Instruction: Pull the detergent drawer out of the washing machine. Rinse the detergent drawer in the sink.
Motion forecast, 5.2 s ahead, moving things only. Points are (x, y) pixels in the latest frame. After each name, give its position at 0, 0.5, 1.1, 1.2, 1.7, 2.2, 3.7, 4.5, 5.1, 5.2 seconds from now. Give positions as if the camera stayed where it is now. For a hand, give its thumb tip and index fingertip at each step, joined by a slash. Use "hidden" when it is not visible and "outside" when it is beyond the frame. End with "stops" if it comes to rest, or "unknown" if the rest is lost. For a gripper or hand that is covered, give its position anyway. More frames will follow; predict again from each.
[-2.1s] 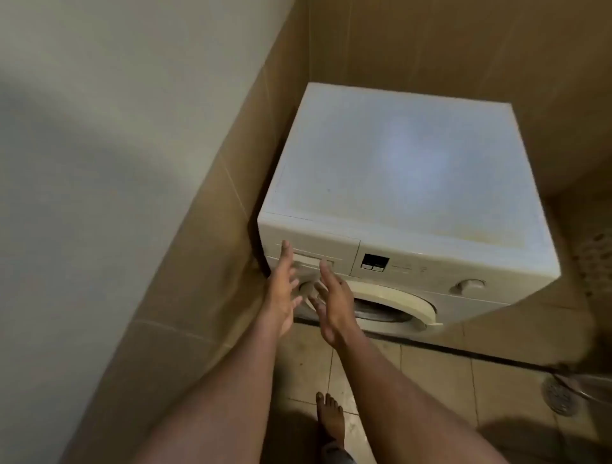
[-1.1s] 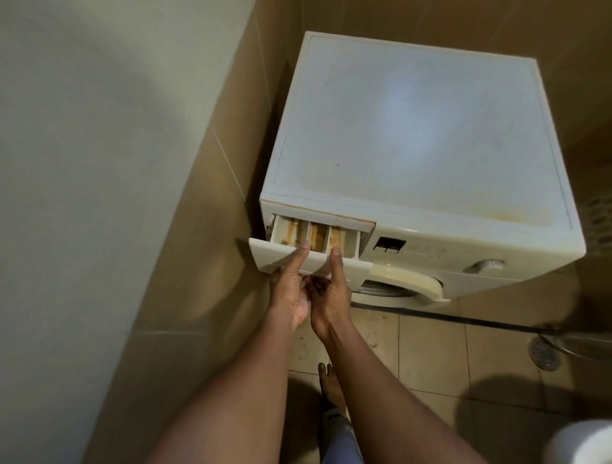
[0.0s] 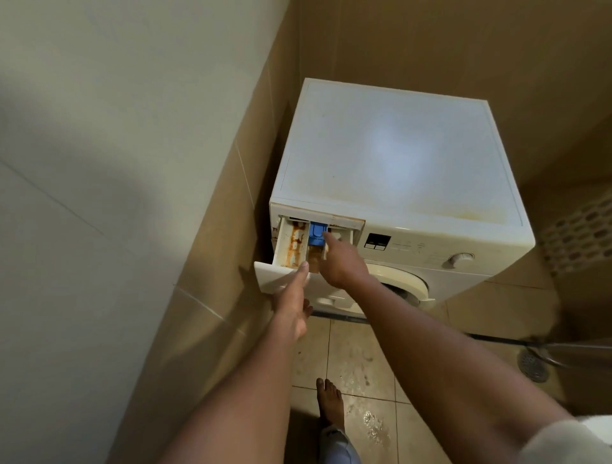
white detergent drawer with blue insert: (312, 253) (310, 252) (309, 253) (308, 253) (306, 255) (315, 289) hidden hidden hidden hidden
left hand: (310, 266)/(297, 279) (310, 269)/(296, 276) (312, 273)/(299, 272) (312, 273)/(300, 271) (308, 276)/(297, 276) (309, 316)/(300, 304) unknown
right hand: (317, 260)/(324, 230) (310, 263)/(313, 232) (310, 262)/(316, 228) (310, 262)/(317, 228) (306, 267)/(312, 236) (342, 278)/(363, 256) unknown

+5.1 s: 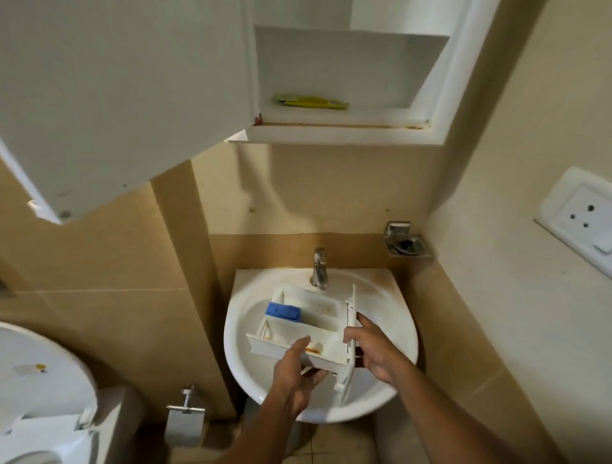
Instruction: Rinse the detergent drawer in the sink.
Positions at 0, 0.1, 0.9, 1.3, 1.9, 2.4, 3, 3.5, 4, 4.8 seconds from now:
white detergent drawer with blue insert: (308, 331) (308, 328) (323, 318) (308, 324) (319, 322) (340, 327) (341, 334) (338, 311) (331, 321) (331, 325)
left hand: (315, 343)/(310, 344) (316, 343)/(309, 343) (327, 332)/(323, 330) (312, 336)/(309, 336) (316, 335)/(313, 337) (321, 326)/(321, 337) (292, 287)/(294, 300) (303, 284)/(303, 301) (269, 284)/(272, 299) (305, 332)/(305, 338)
right hand: (343, 342)/(338, 318) (340, 333)/(339, 316) (323, 261)/(322, 257) (330, 246)/(331, 250) (336, 268)/(327, 255) (359, 321)/(362, 321) (369, 336)/(375, 346) (330, 328)/(342, 331) (343, 332)/(345, 337) (349, 290)/(354, 304)

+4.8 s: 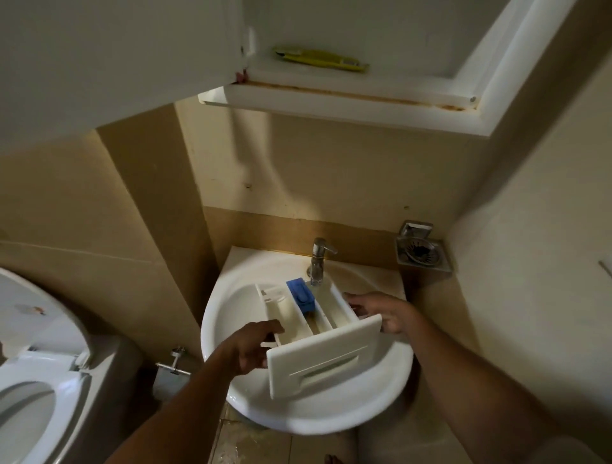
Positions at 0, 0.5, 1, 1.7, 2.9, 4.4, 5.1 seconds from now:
white detergent drawer with blue insert: (314, 330) (299, 328) (304, 332) (298, 323) (298, 340) stops
left hand: (283, 333)/(283, 337) (309, 349)/(305, 347) (258, 339)/(272, 338) (293, 333)/(288, 322) (299, 368)/(291, 369) (293, 368)/(294, 371) (293, 369)/(292, 369)
right hand: (341, 296)/(346, 311) (317, 323)/(334, 324) (349, 327)/(344, 324) (329, 288)/(322, 280) (304, 318)/(297, 317) (291, 355)/(289, 343) (302, 341)/(299, 330)

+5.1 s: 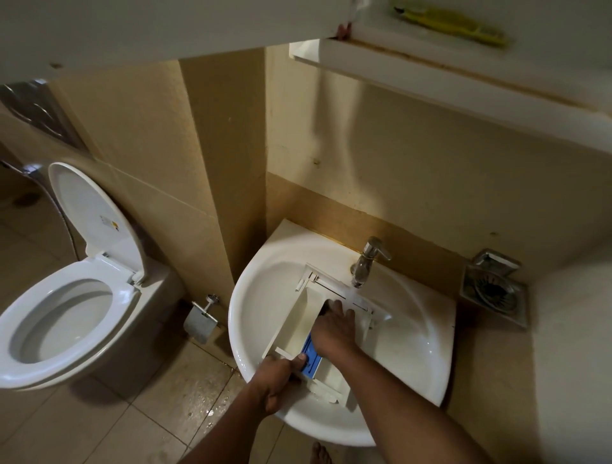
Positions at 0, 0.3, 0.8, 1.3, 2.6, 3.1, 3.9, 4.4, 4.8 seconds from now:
white detergent drawer with blue insert: (318, 333) (334, 343) (335, 345) (334, 345) (365, 356) (355, 339) (350, 338) (343, 348) (332, 336)
left hand: (307, 363)/(307, 362) (323, 368)/(316, 361) (319, 369)/(317, 367) (319, 369)/(317, 362) (313, 331)/(336, 345) (336, 327)/(343, 343) (328, 304)/(320, 306) (341, 318)/(310, 317) (344, 322)/(314, 321)
right hand: (325, 337)/(325, 324) (340, 343)/(339, 340) (349, 303)/(345, 303) (338, 308)/(332, 308) (418, 317)/(429, 330) (389, 278)/(398, 282) (410, 370)/(414, 392) (393, 369)/(395, 377) (359, 311)/(350, 307)

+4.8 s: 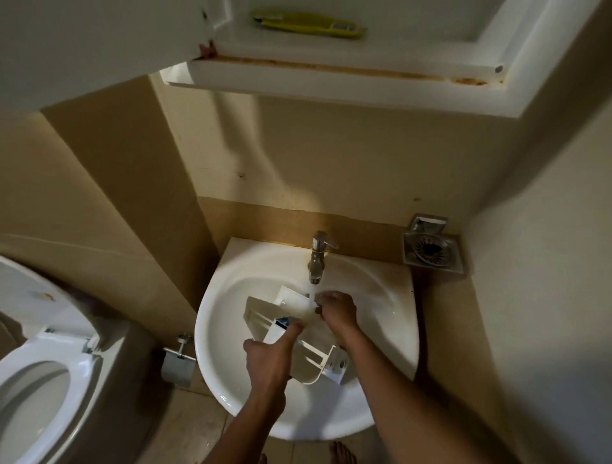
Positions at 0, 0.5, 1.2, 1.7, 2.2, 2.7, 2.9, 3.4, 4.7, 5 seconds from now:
white detergent drawer with blue insert: (298, 340) (293, 341) (296, 344) (298, 341) (295, 341) (313, 328) (314, 325) (300, 343) (305, 329) (306, 332)
left hand: (304, 323)/(280, 330) (293, 328)/(274, 333) (295, 341)/(285, 332) (295, 340)/(281, 332) (275, 335)/(286, 333) (286, 304)/(303, 311) (286, 300)/(289, 309) (266, 357)/(282, 347) (285, 311)/(286, 318) (274, 331)/(280, 331)
right hand: (323, 306)/(314, 304) (292, 299)/(293, 300) (309, 292)/(304, 286) (315, 303)/(307, 302) (303, 288)/(302, 288) (287, 294)/(284, 299) (303, 291)/(297, 299) (312, 298)/(307, 293) (305, 298)/(301, 308) (327, 295)/(319, 296)

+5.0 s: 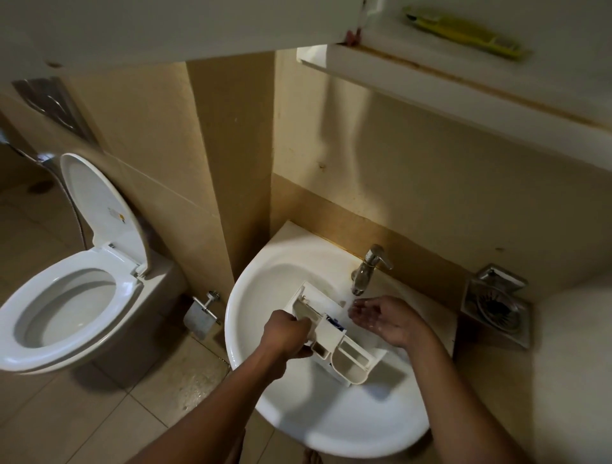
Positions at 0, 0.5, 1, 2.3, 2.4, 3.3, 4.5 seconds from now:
white detergent drawer with blue insert: (335, 340) (327, 335) (335, 336) (343, 355) (338, 354) (347, 338) (321, 338)
left hand: (305, 326)/(310, 329) (295, 323)/(302, 323) (302, 321)/(308, 330) (284, 347)/(292, 338) (281, 321)/(275, 329) (303, 343)/(310, 314) (324, 359)/(318, 366)
right hand: (364, 311)/(357, 309) (349, 296)/(347, 293) (324, 301)/(324, 306) (401, 372)/(388, 353) (397, 372)/(386, 352) (384, 330)/(395, 333) (345, 334)/(358, 350)

